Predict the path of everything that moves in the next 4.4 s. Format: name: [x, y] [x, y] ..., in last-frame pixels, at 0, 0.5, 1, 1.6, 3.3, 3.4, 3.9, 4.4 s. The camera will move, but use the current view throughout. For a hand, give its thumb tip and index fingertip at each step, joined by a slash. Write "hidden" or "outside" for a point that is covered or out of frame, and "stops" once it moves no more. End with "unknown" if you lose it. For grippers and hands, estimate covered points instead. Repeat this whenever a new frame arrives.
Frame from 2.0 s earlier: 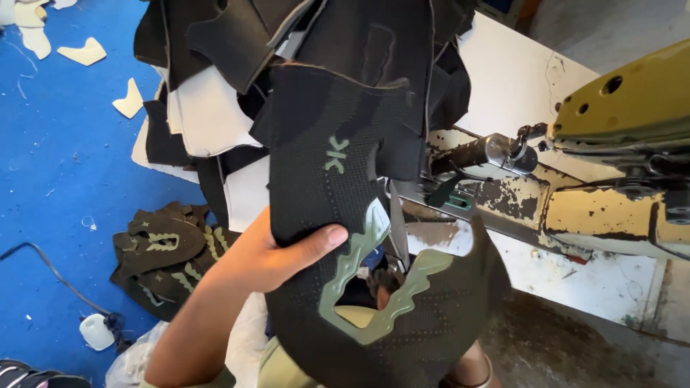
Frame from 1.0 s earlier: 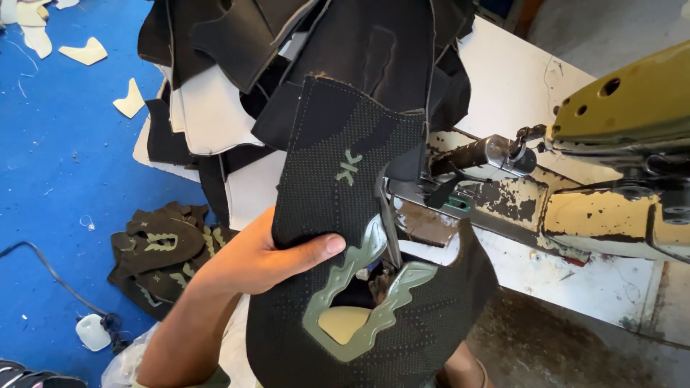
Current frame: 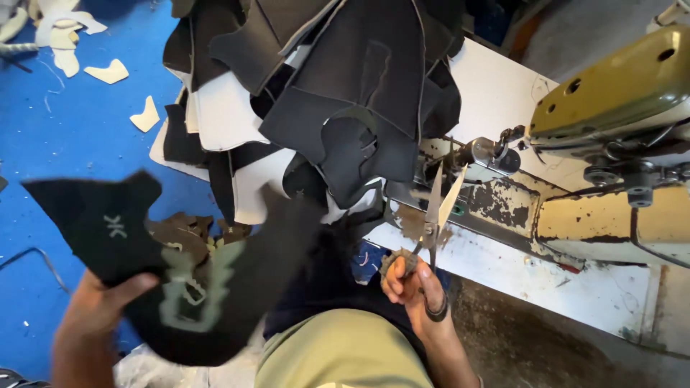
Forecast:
metal scissors: [430, 232] [436, 237] [427, 231] [394, 232] [391, 227] [392, 228] [384, 238] [385, 235]
black shoe upper with green trim: [183, 275] [189, 245] stops
black shoe upper with green trim: [264, 38] [264, 38] outside [322, 179] [315, 159] [314, 154] [316, 148] [322, 158]
left hand: [156, 280]/[156, 256] [233, 114]/[193, 78] [279, 9]/outside [311, 208]/[316, 173] [340, 216]/[341, 201] [338, 215]/[340, 200] [330, 206]/[329, 191] [333, 214]/[334, 198]
right hand: [425, 266]/[400, 273] [427, 282]/[403, 283] [417, 269]/[409, 284] [379, 299]/[368, 286] [359, 317]/[345, 280] [347, 348]/[334, 306] outside/[368, 352] [367, 306]/[353, 264]

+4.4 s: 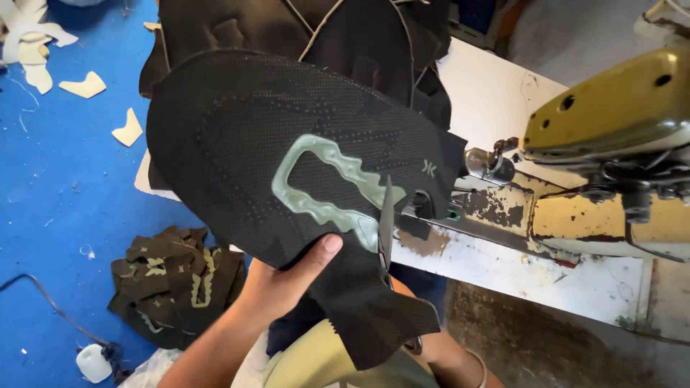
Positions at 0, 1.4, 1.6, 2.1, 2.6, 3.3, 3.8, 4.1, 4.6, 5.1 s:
metal scissors: [385, 250] [383, 273] [381, 268] [377, 276] [372, 286] [382, 292] [381, 292] [393, 287] [386, 289] [395, 287]
black shoe upper with green trim: [313, 183] [342, 183] [342, 184] [342, 185] [339, 199] [364, 215] [365, 221] [356, 221] [360, 215] [364, 231]
left hand: [330, 242]/[330, 223] [323, 226]/[325, 209] [322, 225]/[326, 210] [321, 227]/[323, 213] [318, 227]/[320, 212] [333, 250]/[334, 235] [335, 253]/[339, 231] [341, 257]/[342, 241] [329, 240]/[327, 209] [342, 262]/[346, 229]
right hand: [373, 328]/[355, 282] [380, 330]/[369, 314] [383, 329]/[366, 305] [375, 327]/[374, 317] [375, 340]/[372, 345] [378, 343]/[377, 326] [373, 344]/[363, 309] [370, 328]/[357, 302] [372, 331]/[381, 335] [379, 334]/[367, 309]

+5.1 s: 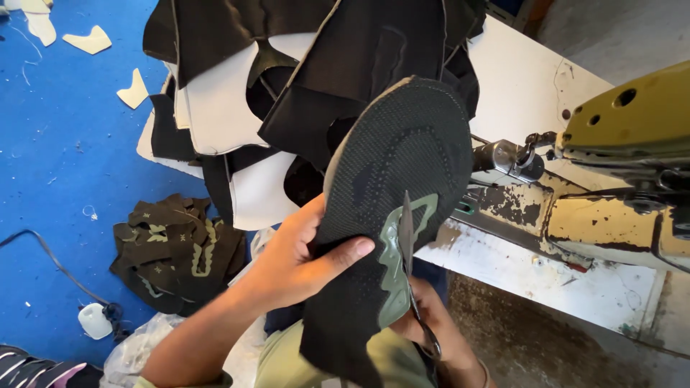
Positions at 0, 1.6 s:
black shoe upper with green trim: [388, 216] [397, 231]
left hand: [363, 248]/[369, 213] [369, 249]/[379, 191]
right hand: [389, 321]/[377, 294] [414, 336]/[390, 257]

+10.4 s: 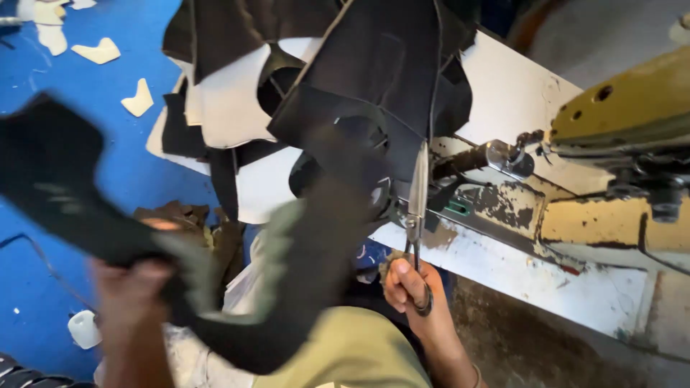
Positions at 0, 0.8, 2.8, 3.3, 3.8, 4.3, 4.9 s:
metal scissors: [415, 226] [439, 245] hidden hidden hidden [402, 223] [410, 244]
black shoe upper with green trim: [205, 275] [188, 237] stops
black shoe upper with green trim: [372, 73] [372, 73] [367, 122] [357, 128] [349, 140] [348, 139] [365, 157]
left hand: [160, 266]/[162, 235] [335, 111]/[293, 54] [387, 208]/[383, 180] [381, 203]/[379, 190] [379, 212]/[378, 195] [360, 200]/[358, 181] [368, 218]/[366, 198]
right hand: [407, 265]/[403, 281] [429, 289]/[422, 299] unknown

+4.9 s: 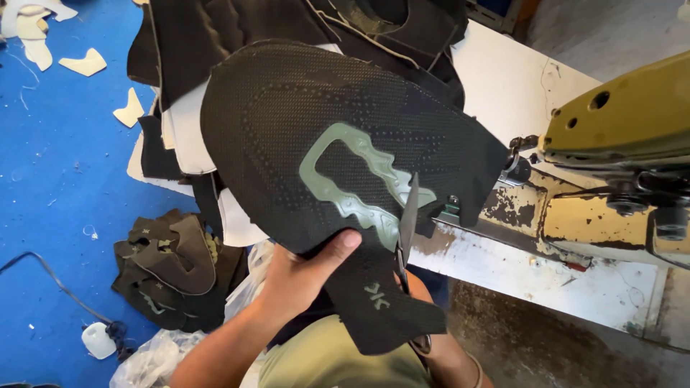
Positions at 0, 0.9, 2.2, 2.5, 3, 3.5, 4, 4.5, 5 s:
metal scissors: [402, 253] [389, 281] [391, 280] [399, 286] [410, 282] [397, 283] [393, 274] [398, 289] [407, 279]
black shoe upper with green trim: [345, 172] [362, 187] [364, 216] [370, 223] [377, 219] [376, 231] [372, 226] [372, 239] [376, 234]
left hand: [351, 238]/[349, 215] [335, 230]/[335, 224] [343, 243]/[346, 203] [353, 261]/[356, 229] [357, 256]/[358, 229] [351, 256]/[359, 228] [347, 238]/[352, 204] [351, 256]/[350, 225] [351, 251]/[345, 215]
right hand: [377, 283]/[362, 270] [377, 330]/[383, 329] [375, 326]/[387, 325] [379, 331]/[374, 303] [391, 329]/[383, 292] [382, 334]/[376, 308] [380, 321]/[372, 310] [375, 339]/[363, 285] [396, 326]/[390, 299]

